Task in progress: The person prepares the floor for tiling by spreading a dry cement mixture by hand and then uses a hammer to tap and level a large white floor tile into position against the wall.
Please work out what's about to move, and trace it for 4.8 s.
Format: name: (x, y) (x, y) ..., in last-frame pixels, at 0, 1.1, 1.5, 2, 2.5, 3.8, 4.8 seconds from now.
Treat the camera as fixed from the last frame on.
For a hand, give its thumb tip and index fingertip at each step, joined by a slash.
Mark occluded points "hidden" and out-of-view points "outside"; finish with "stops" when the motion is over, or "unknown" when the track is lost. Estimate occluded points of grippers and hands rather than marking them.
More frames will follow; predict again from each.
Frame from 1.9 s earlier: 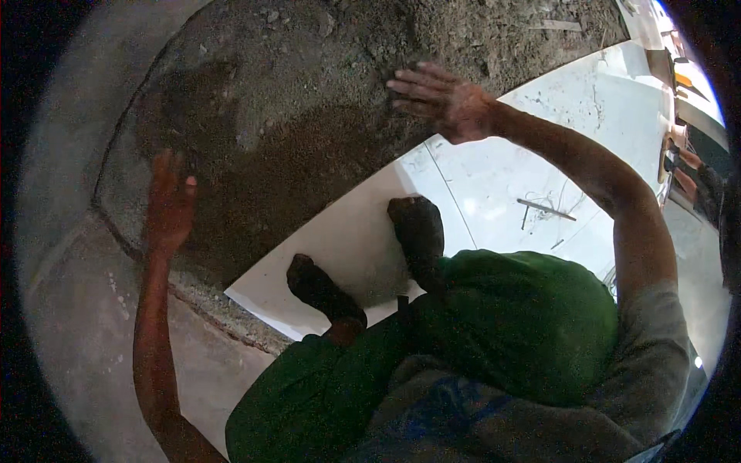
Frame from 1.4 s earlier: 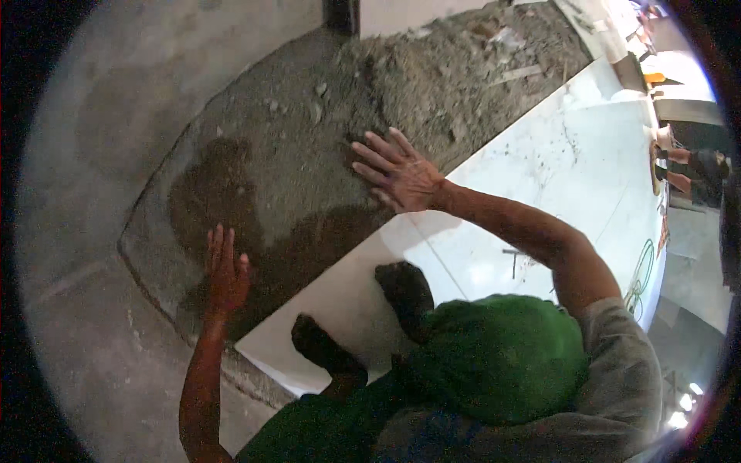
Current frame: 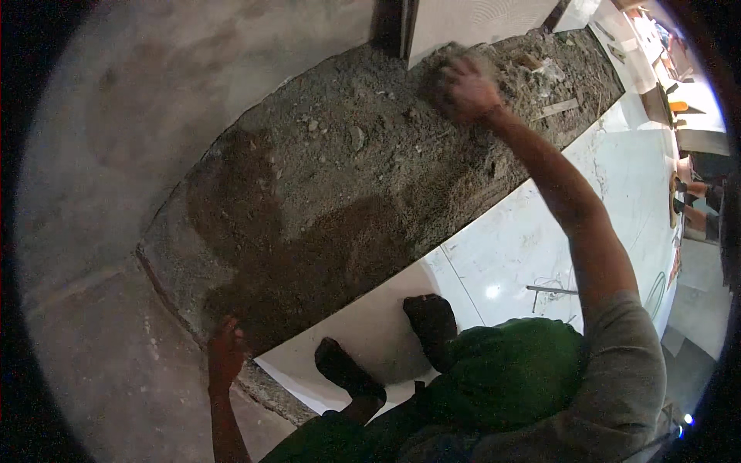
left hand: (241, 332)/(234, 323) (253, 316)/(245, 302) (237, 338)/(232, 327) (245, 329)/(240, 316) (245, 326)/(241, 316) (395, 228)/(396, 228) (395, 188)/(386, 191)
right hand: (449, 104)/(441, 80) (413, 231)/(403, 214) (476, 171)/(464, 153) (437, 214)/(423, 184) (421, 223)/(402, 193) (408, 191)/(390, 181) (389, 114)/(395, 111)

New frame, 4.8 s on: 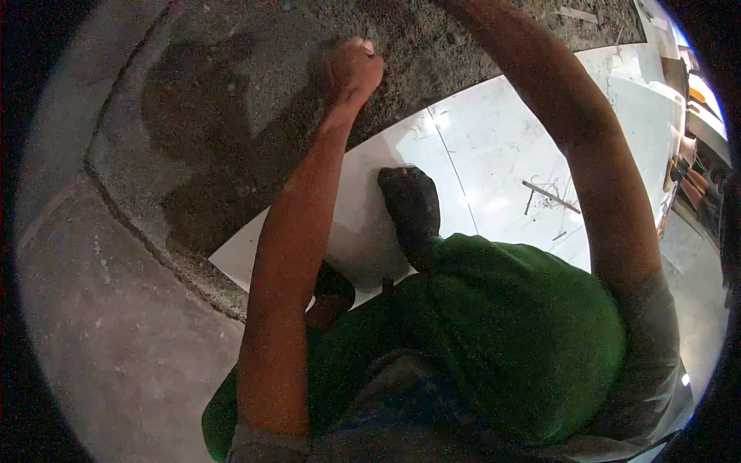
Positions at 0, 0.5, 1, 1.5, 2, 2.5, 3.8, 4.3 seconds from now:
left hand: (373, 45)/(362, 51) outside outside outside (253, 35)/(227, 25) unknown

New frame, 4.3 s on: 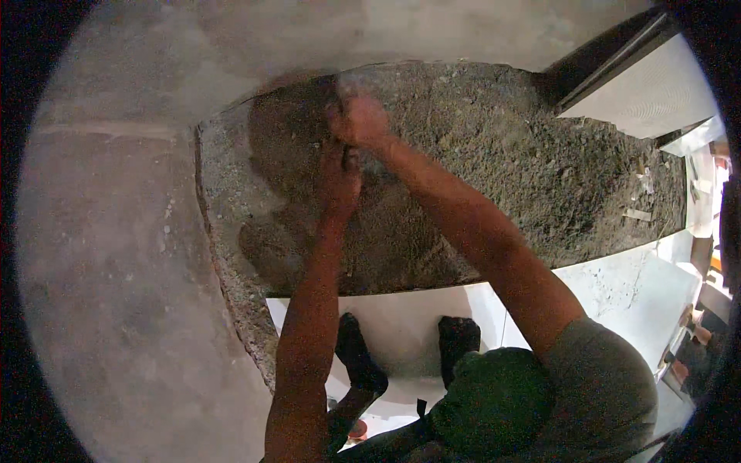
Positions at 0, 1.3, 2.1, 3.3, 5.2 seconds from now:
left hand: (354, 156)/(346, 136) (359, 198)/(362, 175) (279, 370)/(272, 350) (299, 387)/(298, 375) (402, 200)/(410, 186)
right hand: (330, 105)/(348, 82) (416, 190)/(402, 158) (339, 271)/(314, 255) (356, 276)/(325, 275) (413, 202)/(400, 195)

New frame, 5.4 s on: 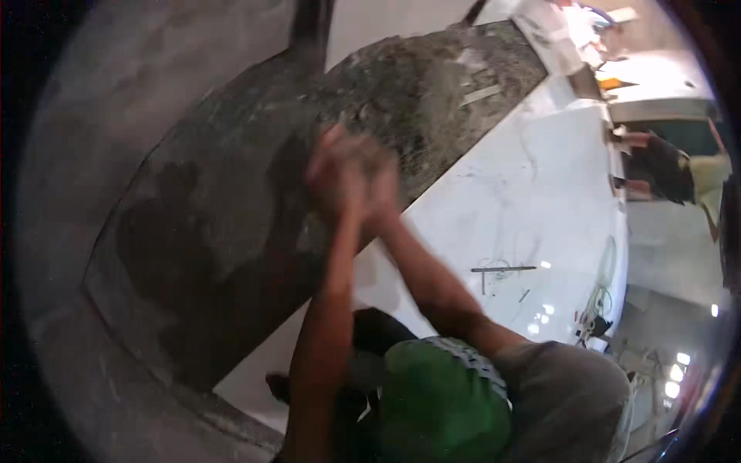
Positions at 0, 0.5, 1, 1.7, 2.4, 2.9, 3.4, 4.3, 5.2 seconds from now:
left hand: (339, 145)/(338, 133) (219, 253)/(207, 238) (247, 447)/(241, 439) (227, 418)/(221, 411) (224, 419)/(219, 412) (214, 380)/(208, 369) (199, 316)/(186, 303) (176, 201)/(161, 185) (232, 247)/(225, 229)
right hand: (351, 159)/(344, 152) (293, 253)/(277, 235) (266, 342)/(254, 341) (346, 255)/(339, 248) (390, 227)/(374, 222) (327, 185)/(309, 165) (236, 279)/(216, 272) (182, 197)/(174, 178) (246, 239)/(231, 221)

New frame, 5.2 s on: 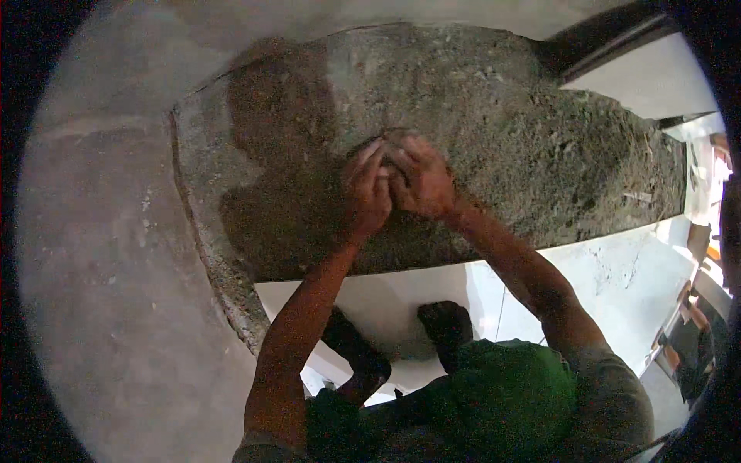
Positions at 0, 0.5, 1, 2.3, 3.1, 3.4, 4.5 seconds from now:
left hand: (384, 170)/(383, 147) (325, 168)/(308, 147) (323, 130)/(308, 107) (563, 176)/(547, 149) (368, 174)/(359, 149) (349, 190)/(343, 176) (416, 192)/(394, 153)
right hand: (399, 170)/(394, 143) (410, 150)/(419, 118) (402, 170)/(421, 127) (555, 176)/(555, 163) (376, 173)/(365, 151) (376, 236)/(367, 188) (562, 182)/(567, 151)

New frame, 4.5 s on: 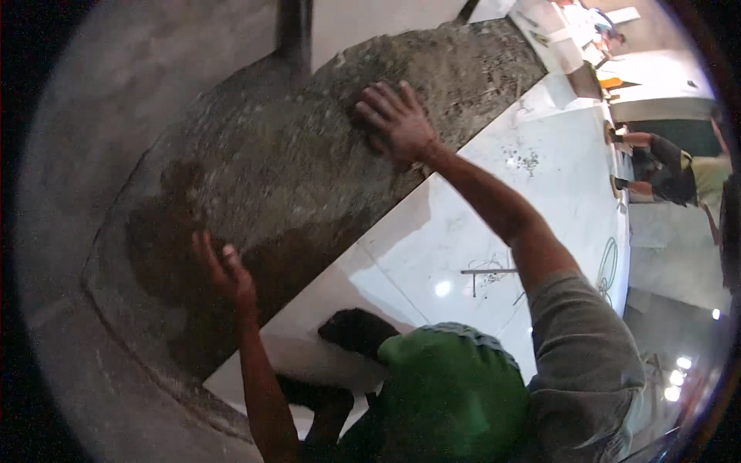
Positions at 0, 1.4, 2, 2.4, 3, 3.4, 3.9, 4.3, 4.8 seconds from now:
hammer with wooden handle: hidden hidden hidden (352, 434) (352, 434) (352, 434) (347, 456) (302, 430) (212, 396)
left hand: (230, 249)/(207, 229) (169, 398)/(173, 402) (186, 385)/(181, 371) (201, 419)/(198, 411) (308, 452)/(305, 440) (331, 444)/(322, 445) (336, 445)/(327, 445) (311, 441)/(303, 435) (200, 445)/(171, 430)
right hand: (371, 139)/(351, 112) (298, 103)/(292, 70) (182, 203)/(169, 176) (188, 262)/(165, 246) (184, 261)/(161, 260) (191, 286)/(177, 282) (269, 255)/(262, 245) (255, 430)/(215, 420) (233, 385)/(232, 375)

